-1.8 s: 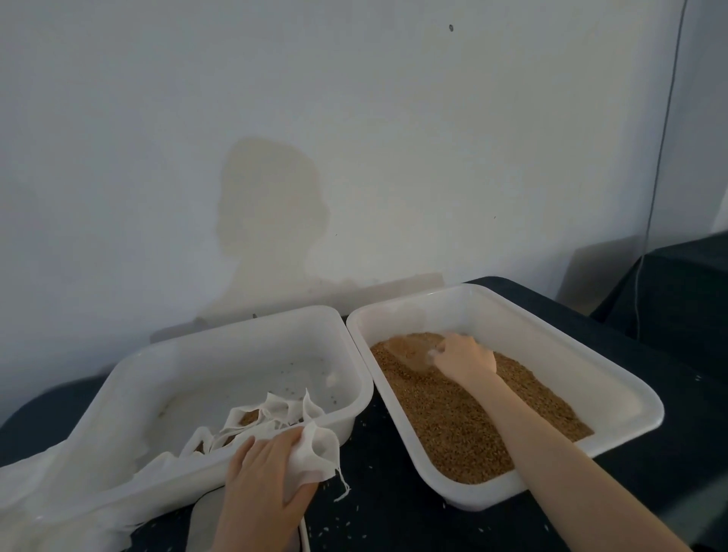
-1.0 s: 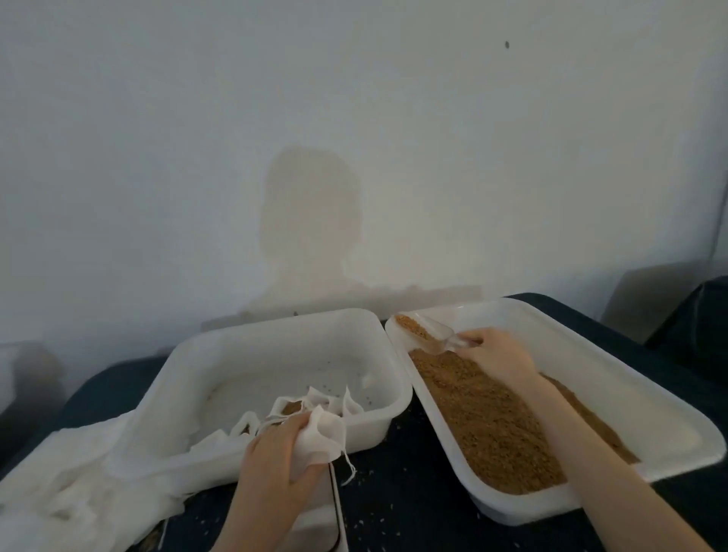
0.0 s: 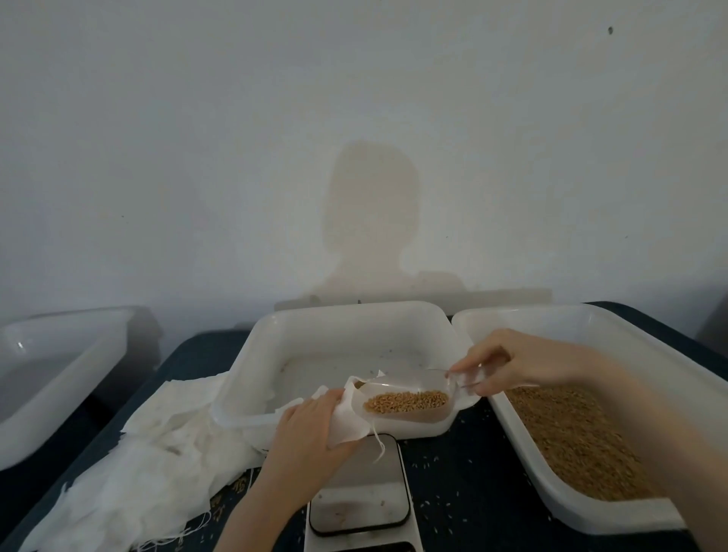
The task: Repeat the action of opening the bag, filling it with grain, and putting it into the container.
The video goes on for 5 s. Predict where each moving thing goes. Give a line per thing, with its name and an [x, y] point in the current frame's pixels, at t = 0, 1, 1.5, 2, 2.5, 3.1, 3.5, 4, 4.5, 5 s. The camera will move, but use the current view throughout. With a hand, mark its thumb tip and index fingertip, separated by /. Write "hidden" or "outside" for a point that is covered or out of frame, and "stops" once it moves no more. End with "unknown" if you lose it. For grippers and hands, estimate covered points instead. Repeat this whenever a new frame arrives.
clear plastic scoop: [419, 395] [419, 392] [394, 361] [417, 365] [537, 388] [533, 419] stops
white drawstring pouch: [347, 418] [364, 421] [372, 410] [372, 405] [371, 463] [356, 463] stops
left hand: [369, 427]/[354, 392] [392, 433]/[366, 396] [396, 411]/[366, 410] [383, 401]/[366, 392] [372, 476]/[356, 477] [325, 452]/[335, 439] [278, 465]/[293, 457] [276, 467]/[288, 461] stops
right hand: [469, 388]/[440, 377] [451, 375]/[424, 360] [436, 309]/[402, 326] [478, 327]/[429, 323] [558, 406]/[562, 421] [406, 389]/[409, 398] [408, 436]/[412, 455] [405, 444]/[401, 450] stops

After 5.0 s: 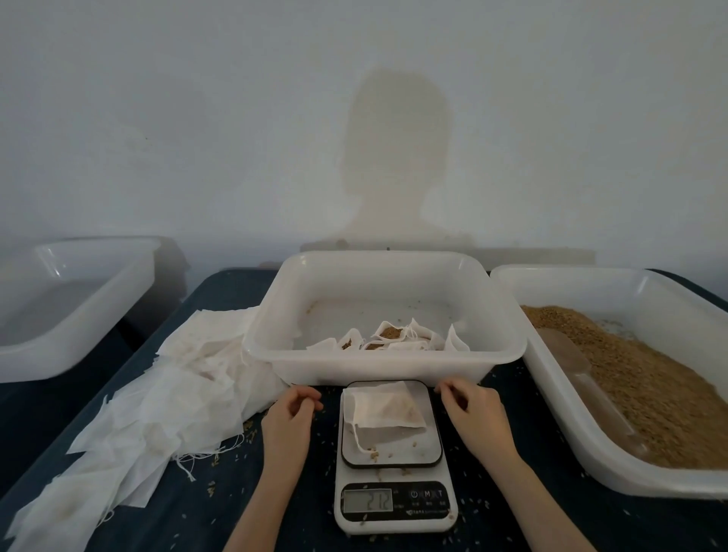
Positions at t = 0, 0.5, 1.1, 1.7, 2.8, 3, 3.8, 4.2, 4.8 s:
white drawstring pouch: [386, 407] [386, 407] [386, 407] [386, 407] [335, 297] [328, 331] hidden hidden hidden
white drawstring pouch: hidden hidden hidden hidden hidden hidden [233, 382] [223, 383] [312, 367]
left hand: [308, 400]/[320, 397] [309, 400]/[322, 398] [310, 400]/[322, 399] [311, 401]/[323, 399] [312, 405]/[324, 401] [314, 403]/[326, 402] [210, 399]/[194, 364] [191, 374]/[204, 362] [282, 365]/[294, 350]
right hand: [439, 391]/[434, 395] [441, 390]/[435, 395] [440, 391]/[434, 396] [433, 386]/[427, 391] [340, 284]/[327, 284] [332, 317]/[320, 325] [277, 345]/[245, 362] [275, 371]/[245, 372] [335, 360]/[326, 367]

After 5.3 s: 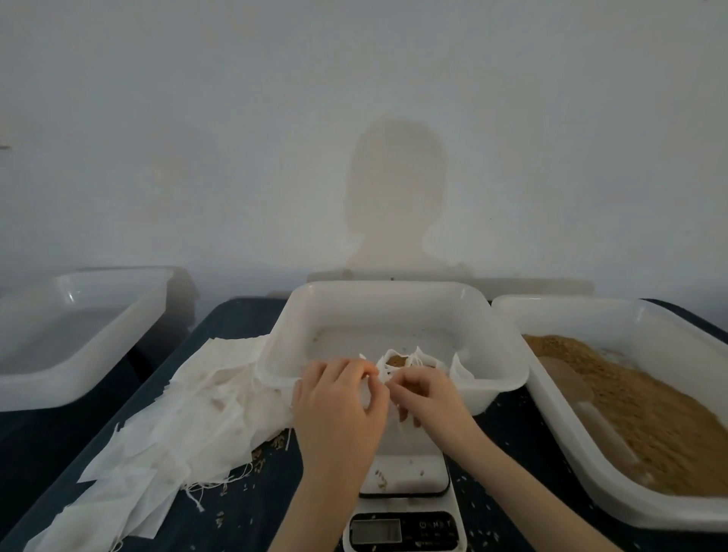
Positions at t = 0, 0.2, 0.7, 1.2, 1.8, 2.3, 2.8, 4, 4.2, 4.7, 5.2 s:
clear plastic scoop: [585, 407] [585, 407] [585, 407] [585, 407] [585, 407] [585, 407] [581, 390] [559, 334] [565, 331] [563, 332] [477, 332]
white drawstring pouch: [384, 415] [397, 409] [406, 405] [409, 435] [419, 437] [433, 425] [451, 421] [472, 433] [463, 426] [455, 410] [381, 388]
left hand: [376, 380]/[378, 379] [407, 378]/[386, 396] [396, 386]/[392, 402] [398, 389]/[389, 399] [426, 398]/[407, 414] [462, 445]/[449, 414] [471, 434]/[460, 419] [505, 433]/[478, 420] [483, 419]/[474, 407] [471, 420]/[469, 411] [395, 403]/[389, 387]
right hand: [380, 384]/[379, 400] [390, 391]/[386, 405] [407, 389]/[409, 401] [415, 412]/[399, 423] [420, 417]/[416, 431] [436, 427]/[448, 453] [576, 395]/[616, 410] [573, 351]/[582, 356] [581, 352]/[583, 346] [577, 347]/[583, 344] [523, 342]/[504, 326]

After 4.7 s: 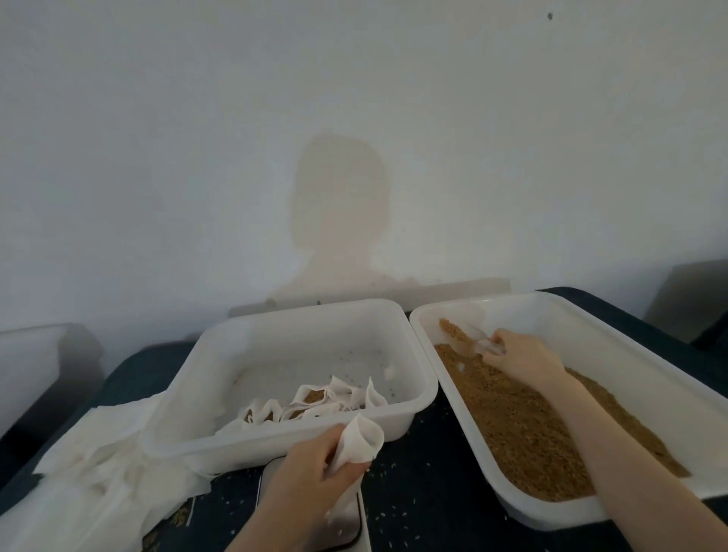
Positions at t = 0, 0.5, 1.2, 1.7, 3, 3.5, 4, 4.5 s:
clear plastic scoop: [469, 339] [376, 357] [348, 412] [342, 420] [435, 346] [469, 385] [478, 403] [478, 403]
white drawstring pouch: [356, 447] [279, 438] [277, 445] [297, 451] [334, 457] [319, 479] [305, 481] [305, 481]
left hand: [371, 456]/[369, 446] [293, 452]/[283, 436] [290, 455]/[283, 422] [322, 463]/[300, 412] [331, 436]/[348, 439] [311, 460]/[321, 448] [248, 475]/[260, 469] [230, 483]/[242, 482]
right hand: [483, 351]/[491, 346] [424, 359]/[405, 345] [408, 398]/[375, 390] [388, 397]/[352, 393] [444, 362]/[457, 360] [473, 392]/[503, 403] [352, 428]/[361, 443] [360, 464]/[368, 477]

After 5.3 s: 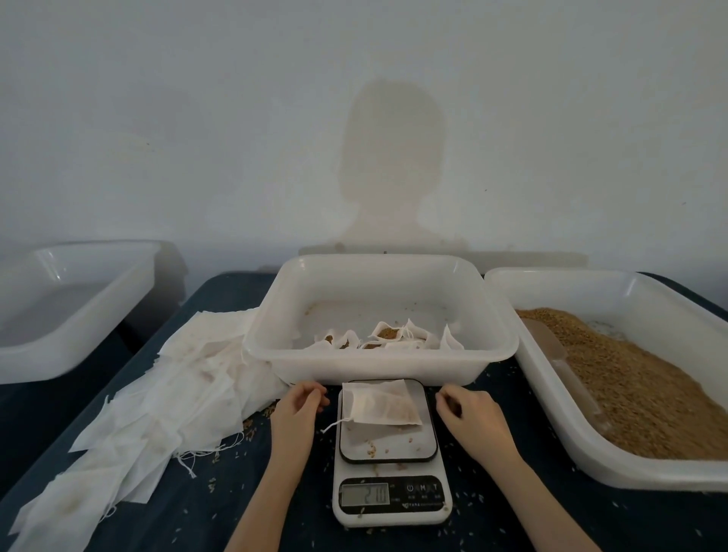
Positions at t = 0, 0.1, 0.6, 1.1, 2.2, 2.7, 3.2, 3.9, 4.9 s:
white drawstring pouch: [381, 404] [381, 404] [381, 404] [362, 412] [376, 344] hidden hidden hidden hidden
white drawstring pouch: hidden hidden hidden hidden hidden [252, 378] [245, 391] [301, 372] [407, 382]
left hand: [316, 392]/[327, 393] [317, 392]/[327, 392] [317, 393]/[328, 395] [316, 398]/[327, 400] [322, 396]/[332, 399] [256, 380]/[256, 371] [203, 382]/[214, 387] [285, 362]/[302, 360] [401, 397]/[403, 371]
right hand: [437, 397]/[441, 411] [436, 397]/[441, 411] [427, 389]/[431, 403] [354, 418]/[346, 390] [385, 338]/[370, 343] [330, 336]/[312, 345] [304, 370]/[283, 384] [330, 343]/[320, 356] [399, 357]/[418, 372]

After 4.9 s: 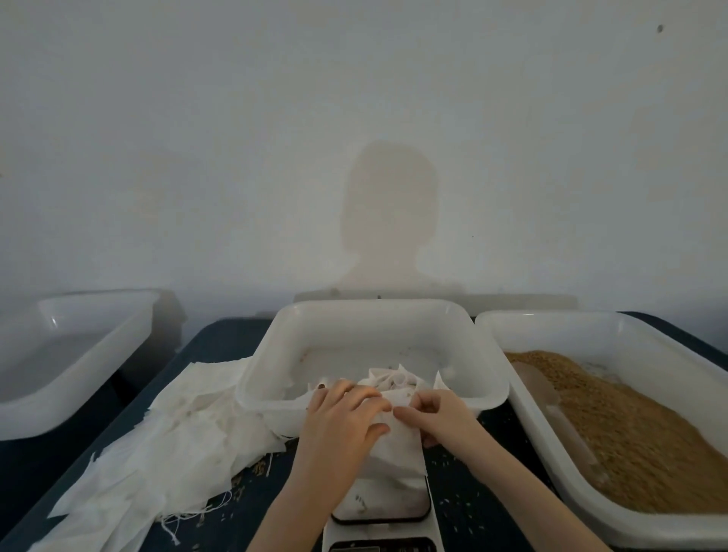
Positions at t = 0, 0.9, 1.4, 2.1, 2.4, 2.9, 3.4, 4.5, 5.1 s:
clear plastic scoop: [553, 411] [553, 411] [553, 411] [553, 411] [553, 411] [553, 411] [546, 395] [551, 384] [560, 370]
white drawstring pouch: [397, 435] [400, 491] [416, 488] [400, 487] [399, 453] [436, 432] [460, 437] [463, 450] [454, 449]
left hand: [392, 451]/[392, 423] [411, 443]/[400, 442] [419, 449]/[411, 449] [416, 446]/[411, 450] [433, 494]/[414, 403] [439, 446]/[443, 426] [463, 453]/[467, 433] [465, 462]/[466, 434] [456, 461]/[459, 435]
right hand: [389, 408]/[407, 424] [413, 467]/[415, 470] [413, 457]/[400, 464] [417, 454]/[404, 463] [415, 446]/[426, 471] [470, 403]/[464, 410] [552, 412]/[571, 418] [549, 383]/[576, 404] [575, 382]/[577, 384]

